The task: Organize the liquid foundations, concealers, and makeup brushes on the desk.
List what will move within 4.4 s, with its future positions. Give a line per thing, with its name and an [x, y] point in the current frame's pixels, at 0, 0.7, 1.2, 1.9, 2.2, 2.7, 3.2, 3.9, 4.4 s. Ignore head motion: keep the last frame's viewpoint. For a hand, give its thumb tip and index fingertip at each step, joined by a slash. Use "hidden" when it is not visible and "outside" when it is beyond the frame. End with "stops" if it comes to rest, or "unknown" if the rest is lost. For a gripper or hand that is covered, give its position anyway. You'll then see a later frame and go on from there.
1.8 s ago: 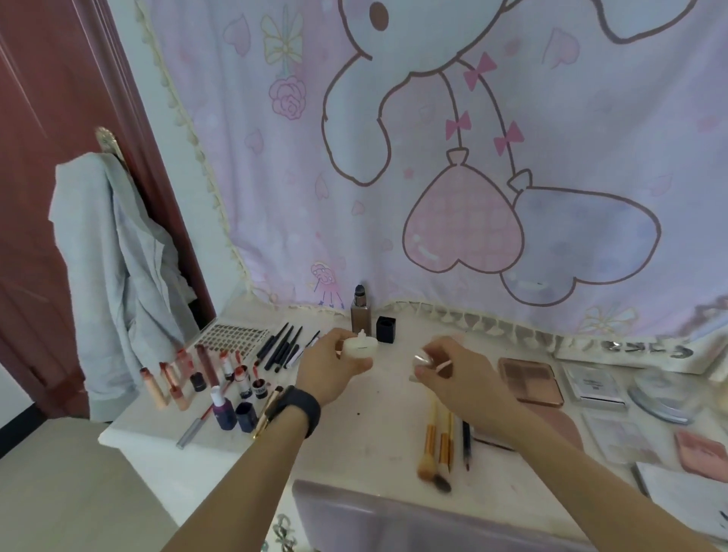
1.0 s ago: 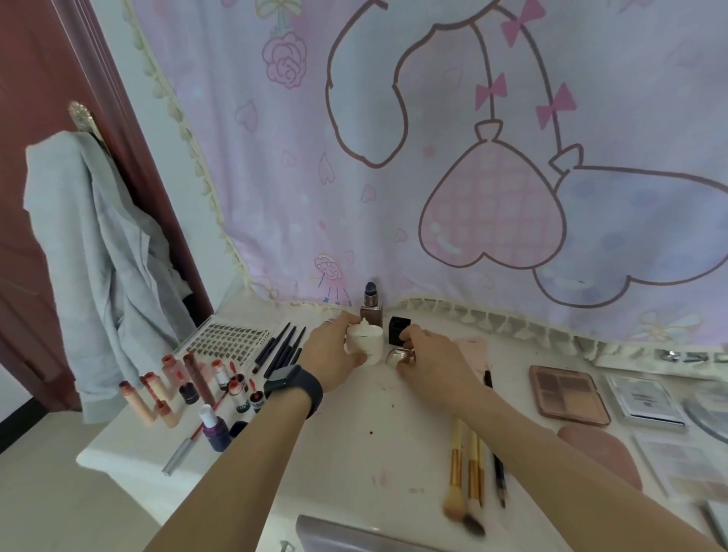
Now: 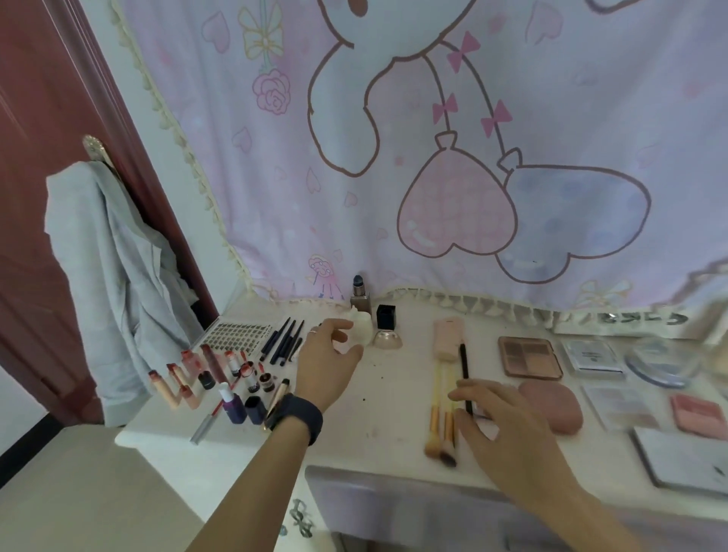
peach foundation tube: [448, 338] [448, 338] [453, 332] [452, 345] [474, 396] [456, 430] [428, 447] [395, 451] [348, 394]
small peach tube cap: hidden hidden hidden hidden hidden hidden hidden [468, 396] [428, 379]
left hand: [361, 345]/[353, 325] [440, 383]/[432, 362] [460, 340]/[441, 330] [425, 327]/[431, 301] [455, 361]/[457, 332] [452, 416]/[458, 398] [434, 417]/[440, 433] [409, 426]/[415, 428] [343, 379]/[351, 378]
right hand: [456, 418]/[447, 401] [541, 500]/[532, 455] [538, 497]/[533, 455] [549, 481]/[545, 455] [504, 409]/[490, 407] [474, 389]/[485, 423] [452, 404]/[470, 434] [467, 401]/[456, 385] [428, 381]/[424, 366]

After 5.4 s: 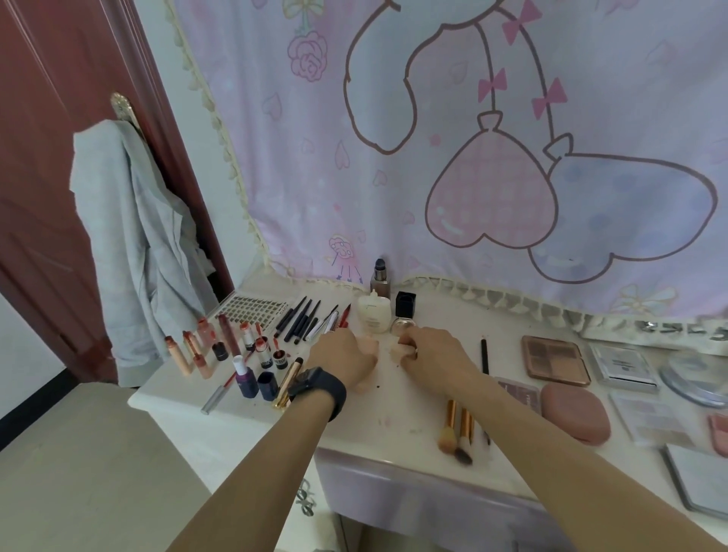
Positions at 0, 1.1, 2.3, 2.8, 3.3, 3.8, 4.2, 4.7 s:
pair of yellow-handled makeup brushes: [458, 421] [468, 402] [438, 396] [432, 398] stops
long black makeup pencil: [486, 376] [486, 376] [486, 376] [496, 386] [532, 363] [488, 400] [435, 445] [417, 489]
clear pencil cap: hidden [486, 442] [486, 442] [501, 444] [518, 446] [517, 461] [516, 475] [515, 494]
left hand: [372, 345]/[354, 357] [453, 399]/[440, 380] [443, 395]/[416, 381] [498, 407]/[475, 409] [526, 404]/[523, 408] [518, 442]/[489, 419] [498, 469]/[474, 447] [497, 504]/[443, 476]
right hand: [408, 352]/[401, 339] [561, 484]/[561, 467] [566, 485]/[564, 464] [564, 484]/[563, 465] [563, 477]/[558, 466] [554, 452]/[528, 469] [533, 465]/[522, 489] [516, 478]/[549, 532]

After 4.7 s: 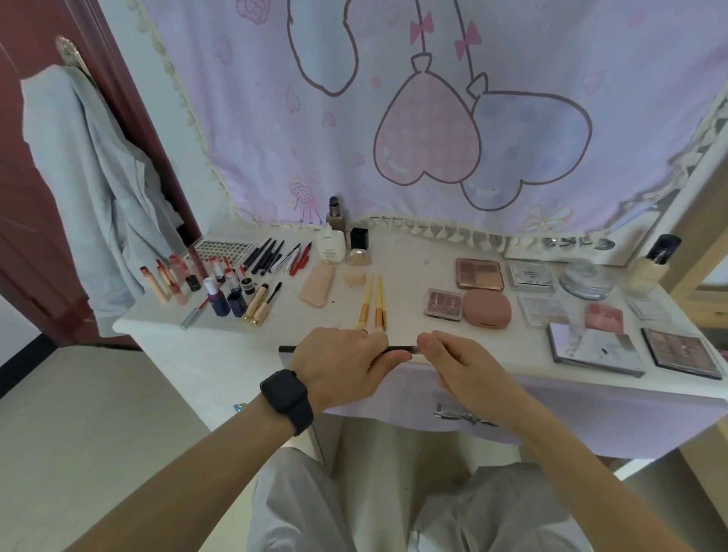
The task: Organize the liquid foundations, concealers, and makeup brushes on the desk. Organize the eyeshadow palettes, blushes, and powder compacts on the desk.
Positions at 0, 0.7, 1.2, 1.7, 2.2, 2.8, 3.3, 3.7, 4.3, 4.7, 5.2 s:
long black makeup pencil: [350, 349] [298, 323] [289, 302] stops
clear pencil cap: [423, 349] [414, 322] [411, 324] [390, 316] [296, 322] [296, 316] [292, 317] stops
left hand: [406, 351]/[374, 346] [307, 302]/[307, 297] [295, 290]/[284, 285] [282, 311]/[274, 299] [267, 325]/[264, 324] [270, 328]/[267, 322] [271, 329]/[271, 322] [270, 331]/[269, 322] [271, 329]/[269, 319] [271, 328]/[266, 314] [337, 319]/[341, 307]
right hand: [421, 334]/[443, 367] [414, 320]/[417, 333] [407, 322]/[413, 336] [391, 316]/[387, 322] [298, 322]/[290, 318] [296, 319]/[294, 309] [280, 331]/[290, 321] [281, 336]/[284, 326] [286, 334]/[291, 323] [292, 334]/[287, 310] [415, 355]/[406, 334]

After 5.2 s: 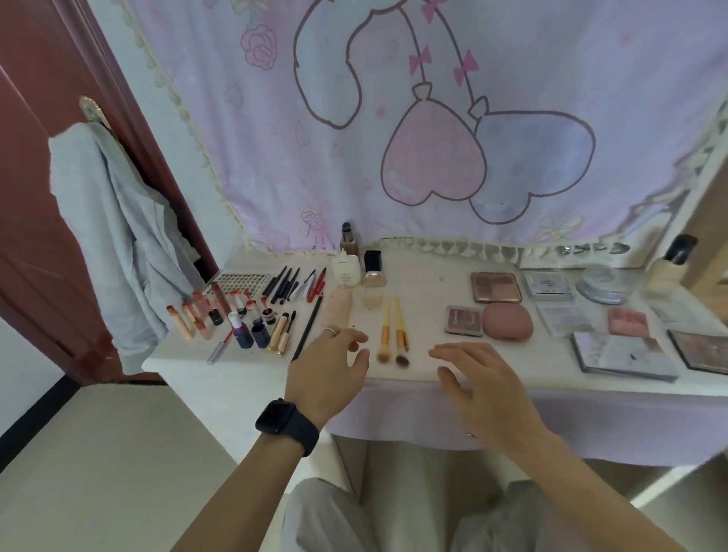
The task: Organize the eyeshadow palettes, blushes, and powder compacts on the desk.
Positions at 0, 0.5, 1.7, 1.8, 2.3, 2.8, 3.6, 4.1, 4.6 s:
small clear eyeshadow palette with reddish shades: [463, 321] [463, 321] [492, 359] [495, 350] [492, 343] [490, 345] [498, 344] [494, 338] [490, 339]
left hand: [365, 344]/[367, 331] [465, 337]/[455, 295] [503, 371]/[481, 335] [507, 360]/[480, 328] [501, 349]/[478, 324] [499, 345]/[486, 325] [505, 337]/[496, 312] [499, 329]/[486, 308] [492, 326]/[489, 313]
right hand: [444, 374]/[433, 355] [506, 380]/[503, 361] [516, 371]/[509, 345] [521, 361]/[514, 341] [516, 350]/[511, 340] [503, 364]/[500, 349] [512, 350]/[502, 336] [503, 339]/[494, 331] [498, 335]/[489, 332]

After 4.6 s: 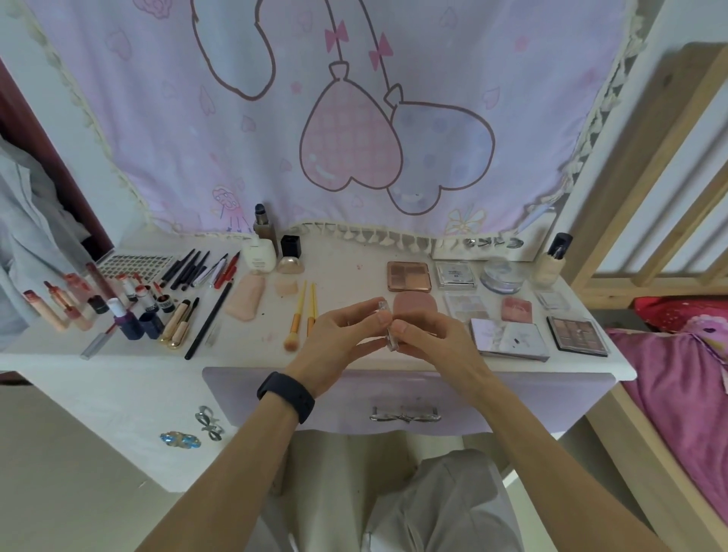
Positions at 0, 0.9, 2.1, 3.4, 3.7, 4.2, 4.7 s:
small clear eyeshadow palette with reddish shades: [388, 326] [384, 323] [378, 307] [345, 265] stops
left hand: [387, 313]/[389, 301] [383, 295]/[399, 327] [354, 304]/[361, 290] [360, 274]/[331, 269] [360, 268]/[329, 265] [362, 270]/[330, 266] [398, 288]/[398, 251]
right hand: [393, 322]/[387, 319] [382, 342]/[390, 318] [432, 277]/[411, 288] [378, 231]/[371, 222] [377, 294]/[371, 284] [370, 343]/[371, 338] [388, 367]/[386, 341]

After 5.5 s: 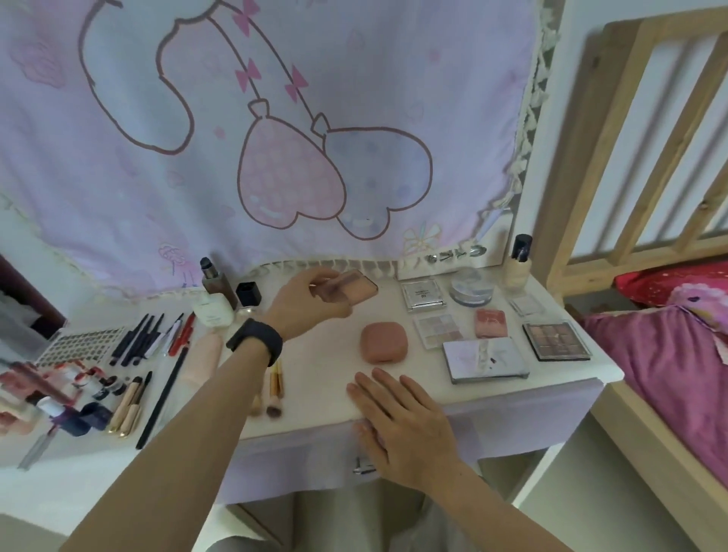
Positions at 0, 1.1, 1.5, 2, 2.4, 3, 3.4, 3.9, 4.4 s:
rose-gold palette with brown shades: [345, 289] [357, 413] [357, 410] [369, 408] [344, 382] [347, 306] [347, 301] [347, 298] [345, 294]
left hand: [351, 308]/[340, 274] [358, 417]/[338, 370] [361, 410]/[343, 368] [360, 420]/[343, 371] [351, 416]/[341, 371] [342, 320]/[334, 298] [342, 309]/[327, 321] [338, 303]/[324, 319] [338, 303]/[328, 317]
right hand: [362, 419]/[354, 384] [376, 411]/[376, 394] [379, 398]/[374, 412] [400, 354]/[383, 379] [397, 310]/[378, 336] [366, 270]/[362, 270] [362, 272]/[360, 273] [367, 270]/[366, 275] [371, 272]/[372, 272]

